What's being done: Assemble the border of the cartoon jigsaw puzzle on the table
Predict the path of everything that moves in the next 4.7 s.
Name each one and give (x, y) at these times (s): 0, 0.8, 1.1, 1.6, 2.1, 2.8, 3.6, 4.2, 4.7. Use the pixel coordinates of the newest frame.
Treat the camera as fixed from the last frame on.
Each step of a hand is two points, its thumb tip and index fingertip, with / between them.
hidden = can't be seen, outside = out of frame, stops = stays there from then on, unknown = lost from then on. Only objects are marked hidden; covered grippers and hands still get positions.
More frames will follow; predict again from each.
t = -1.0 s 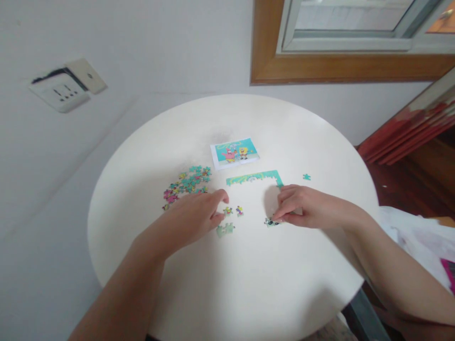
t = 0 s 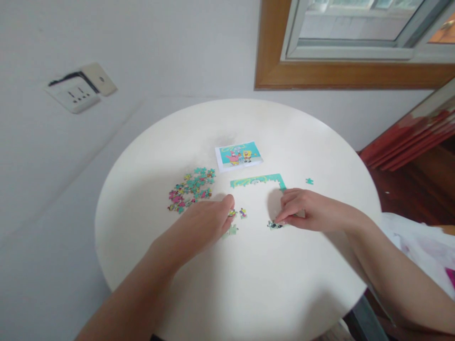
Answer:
left hand: (227, 217)/(226, 214) (227, 217)/(228, 215) (225, 214)/(227, 214) (226, 218)/(227, 215) (227, 217)/(226, 214) (167, 194)/(179, 182) (177, 214)/(180, 194) (176, 223)/(185, 203) (187, 233)/(200, 213)
right hand: (283, 221)/(278, 230) (282, 218)/(276, 226) (283, 218)/(277, 226) (281, 218)/(276, 226) (282, 218)/(276, 226) (283, 215)/(277, 223) (286, 212)/(279, 216) stops

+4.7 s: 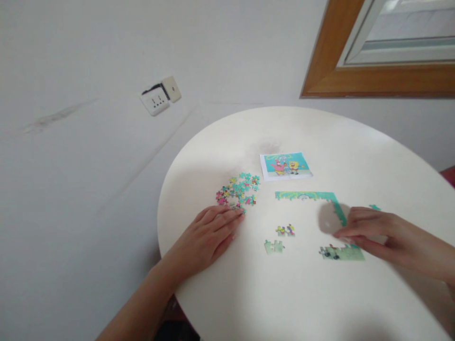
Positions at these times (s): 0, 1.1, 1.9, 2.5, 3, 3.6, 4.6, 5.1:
teal puzzle piece with red and yellow marks: (251, 200) (251, 200) (251, 200) (251, 200) (251, 200) (250, 199) (268, 214) (268, 214)
left hand: (232, 235)/(245, 218) (221, 222)/(236, 209) (220, 219)/(233, 204) (220, 219)/(232, 204) (221, 218)/(232, 204) (249, 202)/(249, 193) (265, 219)/(265, 209) (264, 217)/(265, 206)
right hand: (347, 241)/(335, 246) (348, 242)/(335, 245) (350, 242)/(337, 244) (349, 240)/(337, 244) (348, 231)/(337, 237) (353, 231)/(339, 238) stops

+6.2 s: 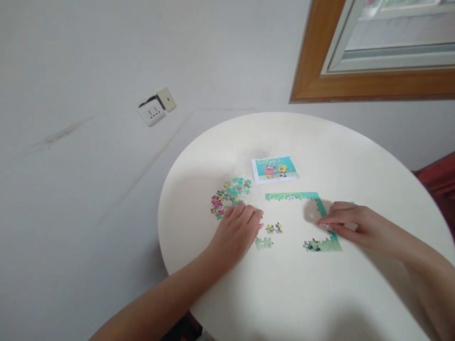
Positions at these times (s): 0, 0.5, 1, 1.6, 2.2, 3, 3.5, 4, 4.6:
left hand: (256, 224)/(259, 218) (203, 214)/(209, 207) (200, 215)/(207, 206) (211, 220)/(218, 205) (203, 224)/(205, 205) stops
right hand: (325, 226)/(318, 232) (288, 211)/(277, 211) (227, 191)/(221, 188) (227, 189)/(221, 189) (231, 197)/(218, 195) (244, 190)/(232, 190) (238, 200)/(232, 196) (242, 197)/(235, 197) (241, 196)/(236, 200)

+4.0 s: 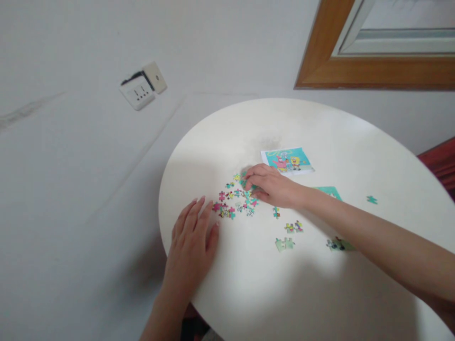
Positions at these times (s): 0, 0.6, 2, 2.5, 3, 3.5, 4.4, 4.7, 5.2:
left hand: (215, 225)/(214, 203) (215, 224)/(215, 203) (212, 227)/(221, 207) (230, 203)/(241, 185) (251, 207)/(255, 190) (240, 201)/(247, 185) (233, 197)/(240, 183) (238, 207)/(244, 191) (230, 198)/(236, 184)
right hand: (254, 193)/(247, 193) (254, 192)/(249, 196) outside unknown

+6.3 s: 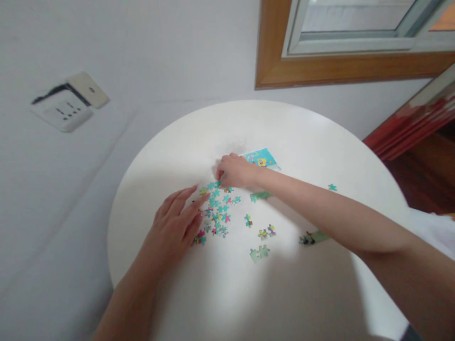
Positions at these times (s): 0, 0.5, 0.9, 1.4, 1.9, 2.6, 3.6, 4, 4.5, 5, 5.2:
left hand: (200, 213)/(209, 197) (202, 212)/(212, 192) (202, 212)/(210, 193) (170, 208)/(186, 191) (171, 209)/(188, 193) (176, 207)/(190, 193) (176, 208)/(191, 194) (176, 209)/(192, 196) (172, 210)/(187, 200) (181, 210)/(189, 204) (170, 215)/(187, 207)
right hand: (224, 185)/(220, 181) (222, 186)/(218, 184) (228, 192)/(222, 194) (242, 185)/(237, 188) (247, 189)/(240, 193) (243, 191)/(241, 195) (245, 199)/(238, 198) (233, 198)/(227, 203) (223, 204)/(219, 204) (224, 197)/(219, 200) (216, 207)/(206, 208)

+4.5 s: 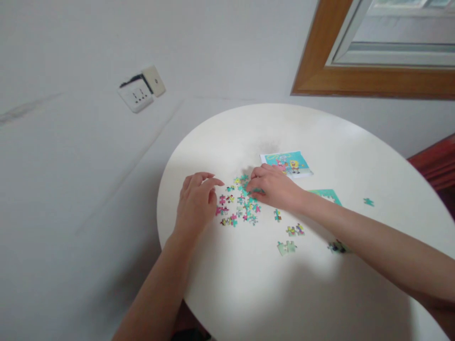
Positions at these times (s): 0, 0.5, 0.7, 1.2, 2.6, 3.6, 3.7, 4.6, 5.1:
pale green puzzle piece: hidden hidden hidden hidden hidden (274, 194) (289, 198) (333, 225) (324, 234)
left hand: (210, 189)/(222, 184) (216, 192)/(222, 187) (207, 193)/(221, 190) (204, 193)/(219, 193) (208, 192)/(221, 193) (265, 195)/(266, 202) (279, 197)/(277, 206) (330, 220)/(327, 229) (321, 229)/(320, 236)
right hand: (253, 194)/(248, 194) (255, 188)/(249, 190) (246, 195)/(237, 194) (251, 194)/(241, 195) (245, 208)/(240, 209) (283, 196)/(285, 200) (298, 201)/(301, 205) (358, 202)/(347, 204) (355, 216)/(345, 219)

